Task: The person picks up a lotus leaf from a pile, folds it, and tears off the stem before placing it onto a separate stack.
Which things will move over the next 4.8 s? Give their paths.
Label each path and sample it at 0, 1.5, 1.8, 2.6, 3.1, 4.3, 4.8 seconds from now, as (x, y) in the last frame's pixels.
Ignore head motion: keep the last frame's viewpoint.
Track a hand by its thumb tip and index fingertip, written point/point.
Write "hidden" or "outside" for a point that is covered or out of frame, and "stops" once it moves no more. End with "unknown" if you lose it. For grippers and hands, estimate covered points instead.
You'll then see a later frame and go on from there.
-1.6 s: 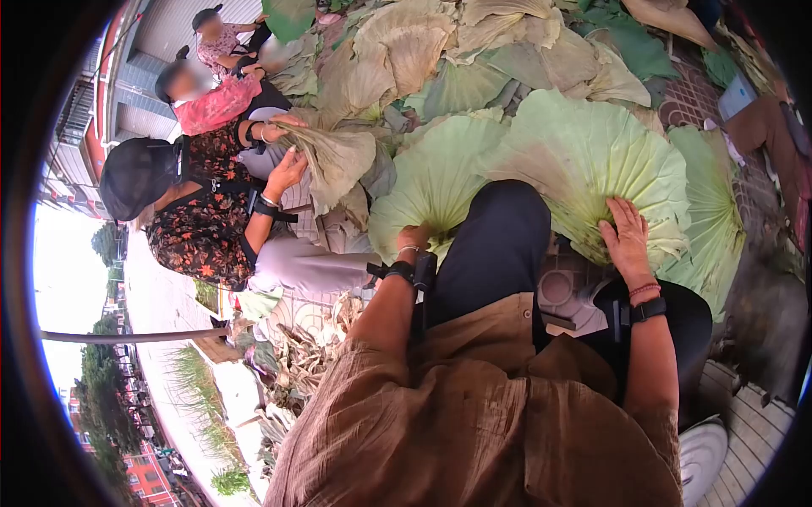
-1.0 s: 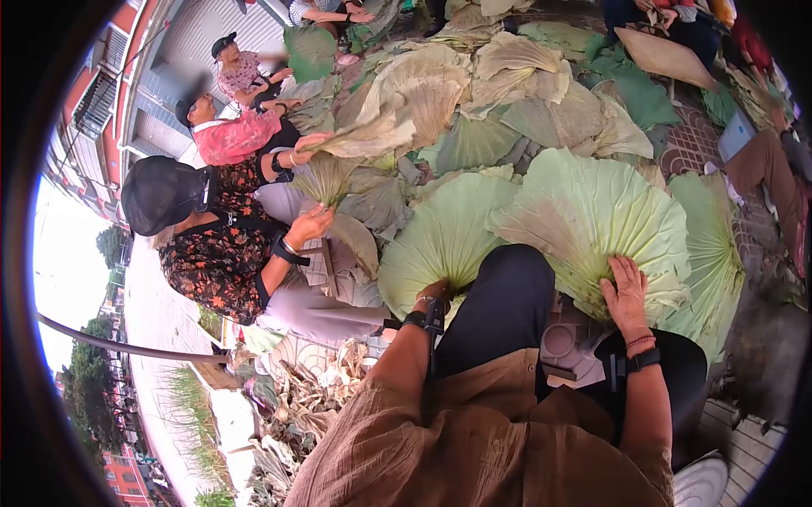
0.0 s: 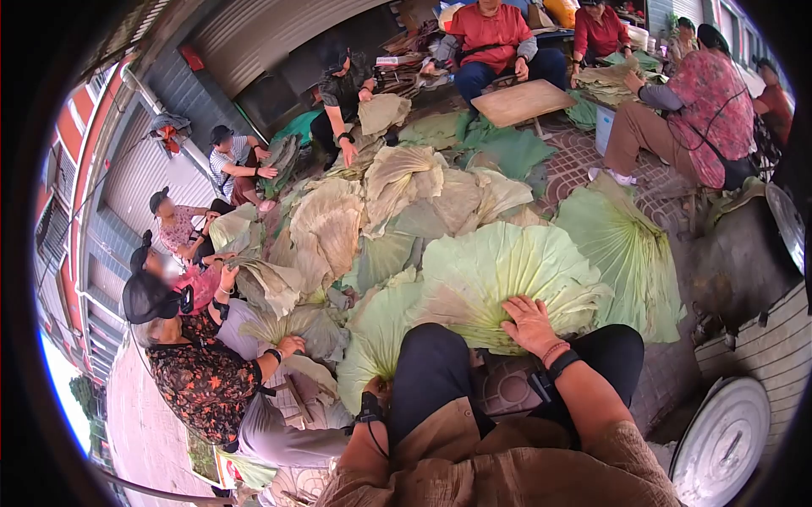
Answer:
pale green lotus leaf: (378, 336) (413, 191) (495, 253) (494, 269) (497, 267) (504, 271) (504, 271)
pale green lotus leaf: hidden hidden (368, 346) (368, 346) (368, 346) (366, 342) (348, 326)
left hand: (372, 374)/(376, 374) (384, 260)/(395, 236) (477, 295)/(478, 294) (480, 314)/(478, 316) (499, 326)/(493, 335) (371, 378)/(377, 382) (304, 329)/(307, 326)
right hand: (504, 325)/(506, 303) (503, 327)/(504, 305) (502, 327)/(504, 308) (522, 300)/(522, 295) (494, 318)/(495, 298) unknown

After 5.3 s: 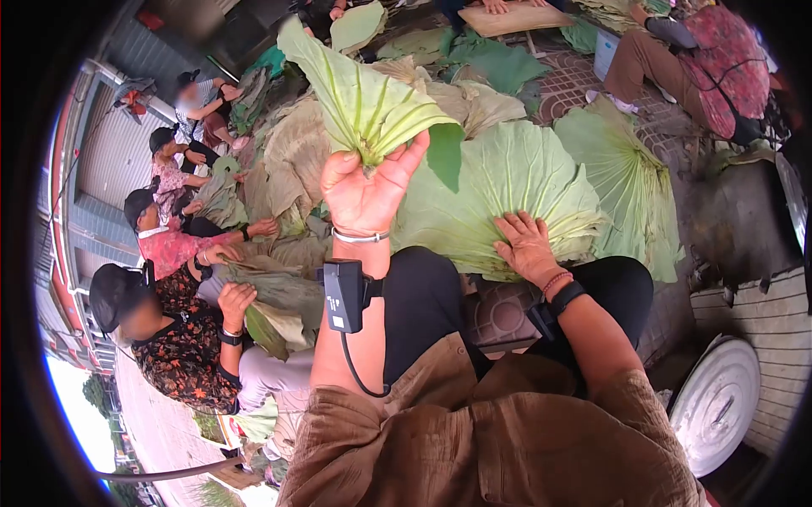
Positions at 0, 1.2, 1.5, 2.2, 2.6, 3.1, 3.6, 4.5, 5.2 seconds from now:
pale green lotus leaf: (370, 104) (497, 188) (488, 186) (444, 230) stops
green and brown lotus leaf: (356, 275) (356, 275) (356, 275) (356, 275) (350, 271) (331, 242) (379, 81) (506, 183) (505, 177)
left hand: (342, 160)/(364, 101) (485, 240)/(484, 241) (491, 249)/(488, 260) (396, 296)/(372, 284) (387, 293)/(376, 280) (289, 279)/(296, 279) (339, 171)/(338, 160) (526, 253)/(528, 230) (479, 234)/(484, 222)
right hand: (499, 245)/(500, 218) (517, 224)/(520, 202) unknown

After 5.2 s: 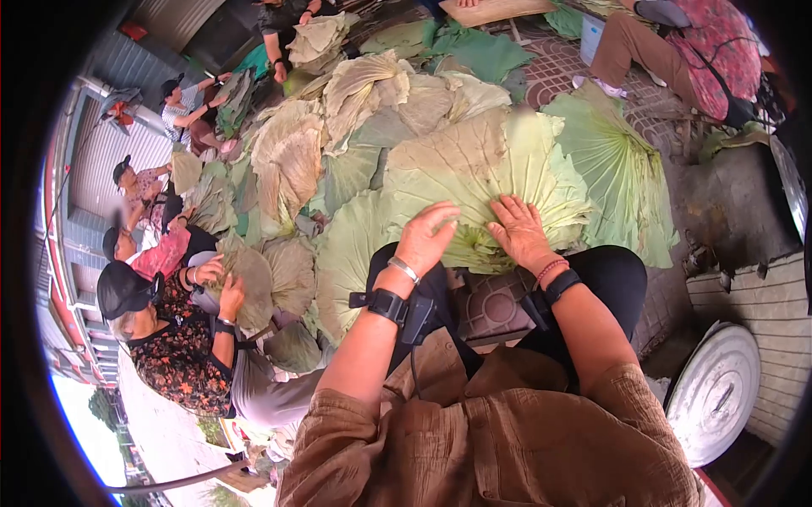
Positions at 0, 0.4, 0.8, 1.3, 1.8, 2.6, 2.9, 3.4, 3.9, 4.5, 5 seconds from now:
green lotus leaf with tan edge: (349, 253) (349, 253) (349, 253) (334, 270) (347, 267) (345, 237) (332, 235) (387, 84) (481, 167) (485, 169) (487, 173)
left hand: (451, 223)/(456, 210) (334, 305)/(335, 302) (374, 315)/(348, 294) (374, 312)/(356, 301) (379, 308)/(366, 303) (324, 297)/(319, 284) (280, 268)/(277, 267) (352, 163)/(343, 142) (462, 227)/(466, 204) (468, 237)/(474, 210) (400, 217)/(402, 199)
right hand: (491, 226)/(495, 202) (491, 226)/(493, 202) (491, 227)/(492, 203) (493, 228)/(493, 204) (495, 224)/(495, 201) (493, 225)/(496, 200) (493, 225)/(497, 201) (495, 226)/(497, 202) (495, 226)/(497, 206) (529, 204)/(527, 194) (480, 235)/(479, 211)

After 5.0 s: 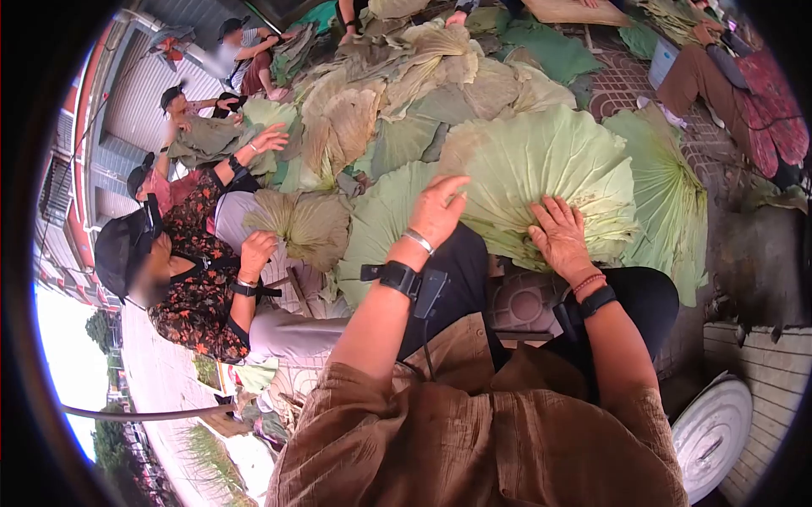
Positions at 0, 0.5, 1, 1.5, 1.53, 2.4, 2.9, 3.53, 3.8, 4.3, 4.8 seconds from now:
pale green lotus leaf: (381, 222) (381, 222) (377, 230) (341, 216) (337, 209) (548, 156) (542, 163) (547, 162) (547, 161) (532, 166) (532, 166)
left hand: (462, 196)/(467, 179) (387, 284)/(380, 280) (398, 265)/(388, 251) (284, 216)/(292, 218) (280, 208)/(289, 210) (544, 207)/(544, 185) (558, 236)/(565, 210) (560, 226)/(568, 215) (551, 227)/(560, 216) (375, 236)/(374, 231) (404, 270)/(416, 280)

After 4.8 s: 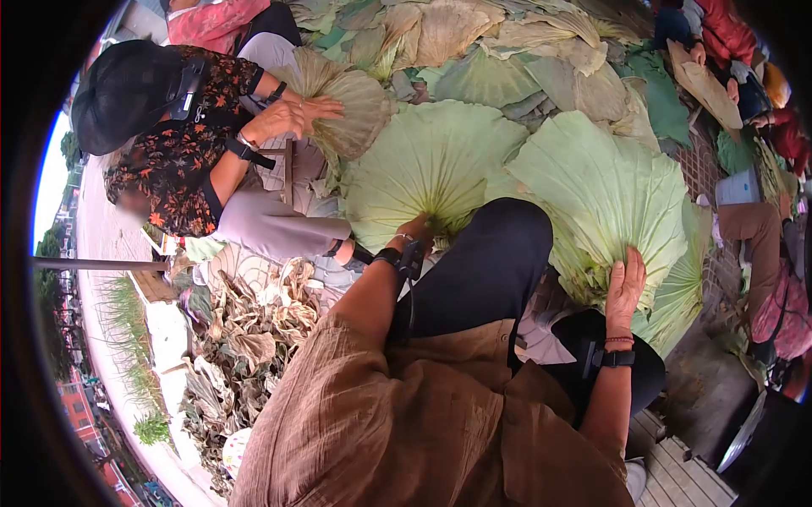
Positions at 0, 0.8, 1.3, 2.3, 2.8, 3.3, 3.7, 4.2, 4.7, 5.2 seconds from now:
broad pale green lotus leaf: (431, 167) (430, 167) (433, 142) (621, 151) (600, 186) (590, 187) stops
left hand: (430, 215)/(436, 231) (436, 208)/(430, 217) (418, 158)/(416, 161) (601, 219)/(601, 218) (589, 235)/(585, 232) (598, 240)/(590, 241) (561, 197)/(569, 214) (409, 223)/(414, 234) (425, 219)/(429, 229) (420, 210)/(415, 218)
right hand: (620, 263)/(630, 248) (617, 261)/(627, 246) (617, 265)/(629, 249) (618, 269)/(633, 255) (653, 283)/(652, 282) (632, 269)/(644, 255) (608, 270)/(623, 249) stops

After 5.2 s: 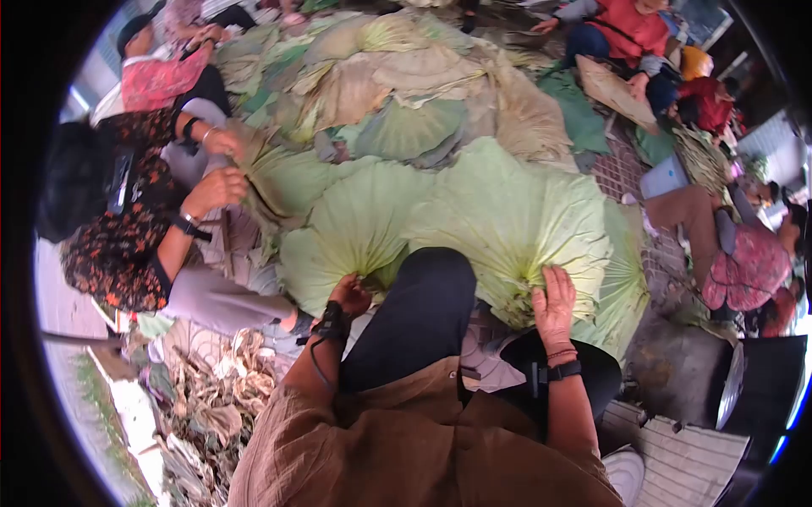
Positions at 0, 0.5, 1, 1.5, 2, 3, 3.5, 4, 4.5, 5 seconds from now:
small pale green lotus leaf: (355, 228) (359, 195) (622, 112) (595, 255) (637, 257) (599, 260) (593, 262) (590, 264) (591, 255) (584, 253)
left hand: (354, 271)/(351, 280) (321, 221)/(326, 220) (612, 211)/(631, 187) (571, 275)/(568, 277) (604, 284)/(601, 285) (576, 279)/(572, 278) (568, 283)/(563, 283) (566, 284)/(561, 284) (569, 281)/(567, 281) (562, 285)/(559, 286)
right hand: (536, 291)/(546, 269) (539, 294)/(552, 272) (657, 431)/(669, 382) unknown

